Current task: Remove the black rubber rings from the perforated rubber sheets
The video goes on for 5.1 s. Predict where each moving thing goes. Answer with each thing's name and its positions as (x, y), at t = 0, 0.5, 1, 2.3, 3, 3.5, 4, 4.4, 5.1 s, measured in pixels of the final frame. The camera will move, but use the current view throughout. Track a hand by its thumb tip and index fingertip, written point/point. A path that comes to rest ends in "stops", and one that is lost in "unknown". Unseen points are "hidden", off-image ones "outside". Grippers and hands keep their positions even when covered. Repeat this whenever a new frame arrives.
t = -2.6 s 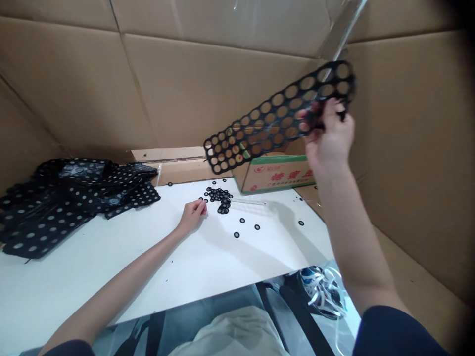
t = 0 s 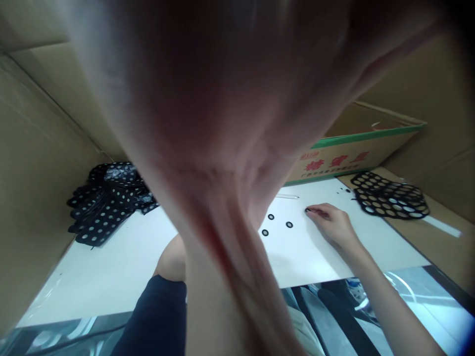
black perforated rubber sheet: (390, 197) (390, 197) (390, 197) (396, 195) (394, 197) (392, 199) (396, 197) (405, 196) (405, 196)
black rubber ring: (308, 211) (276, 194) (289, 214) (255, 202) hidden hidden hidden hidden hidden
black rubber ring: hidden hidden hidden hidden hidden hidden hidden (401, 160) (367, 192)
right hand: (306, 212)/(306, 210) (276, 200)/(275, 190) (294, 217)/(302, 201) (358, 179)/(360, 179) unknown

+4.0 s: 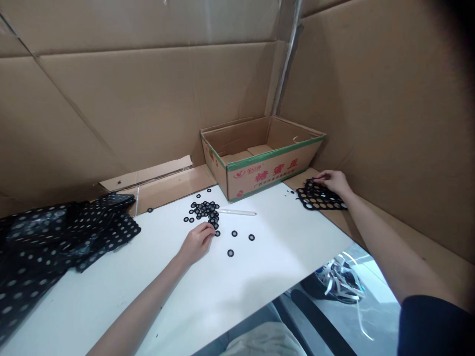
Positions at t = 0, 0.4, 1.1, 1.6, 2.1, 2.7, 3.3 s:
black rubber ring: hidden (318, 166) (268, 233) (254, 245) (211, 242) (205, 257) hidden
thin metal stick: (237, 213) (237, 213) (237, 213) (237, 213) (237, 213) (237, 213) (227, 218)
left hand: (211, 234)/(217, 236) (211, 235)/(218, 236) (210, 236)/(217, 238) (210, 236)/(216, 238) (204, 232)/(212, 233) (201, 230)/(208, 230) (164, 217)/(158, 210)
right hand: (315, 181)/(316, 179) (315, 169)/(320, 165) (267, 247)/(263, 223) (267, 256)/(244, 238) (211, 253)/(212, 240) (204, 267)/(202, 255) (231, 219)/(227, 215)

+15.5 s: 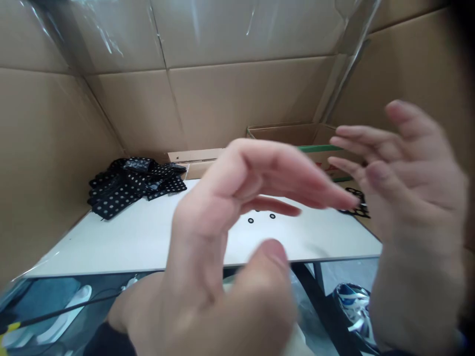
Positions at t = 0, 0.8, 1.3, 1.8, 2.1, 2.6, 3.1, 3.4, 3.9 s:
handful of black rubber rings: (235, 192) (235, 192) (235, 192) (235, 192) (238, 190) (240, 193) (231, 191) (229, 188) (264, 84)
right hand: (388, 179)/(390, 127) (278, 219)/(273, 215) (241, 197)/(236, 195) (240, 184)/(238, 184) (235, 184)/(237, 177) (231, 207)/(232, 184) (227, 199)/(227, 192) (229, 191)/(230, 190) (258, 80)/(263, 88)

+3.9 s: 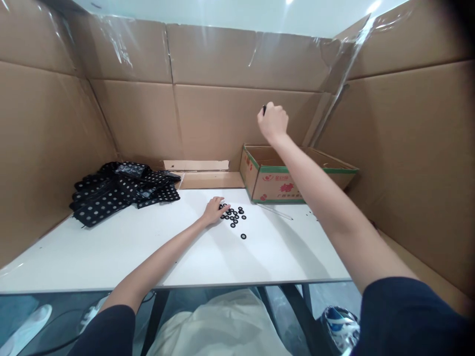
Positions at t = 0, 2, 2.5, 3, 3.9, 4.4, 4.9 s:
handful of black rubber rings: (224, 210) (239, 138) hidden hidden hidden hidden hidden
small bunch of black rubber rings: hidden (225, 210) (225, 210) (225, 210) (226, 208) (215, 206) (217, 207)
left hand: (229, 206)/(226, 200) (231, 129)/(242, 137) (295, 141)/(285, 145) (235, 154)/(233, 161) (226, 209)/(229, 211) (214, 201)/(220, 202) (214, 209)/(218, 209)
right hand: (259, 105)/(263, 111) (239, 214)/(235, 210) (234, 218)/(233, 215) (236, 213)/(231, 211) (239, 211)/(236, 211) (237, 216)/(234, 216) (229, 209)/(227, 210)

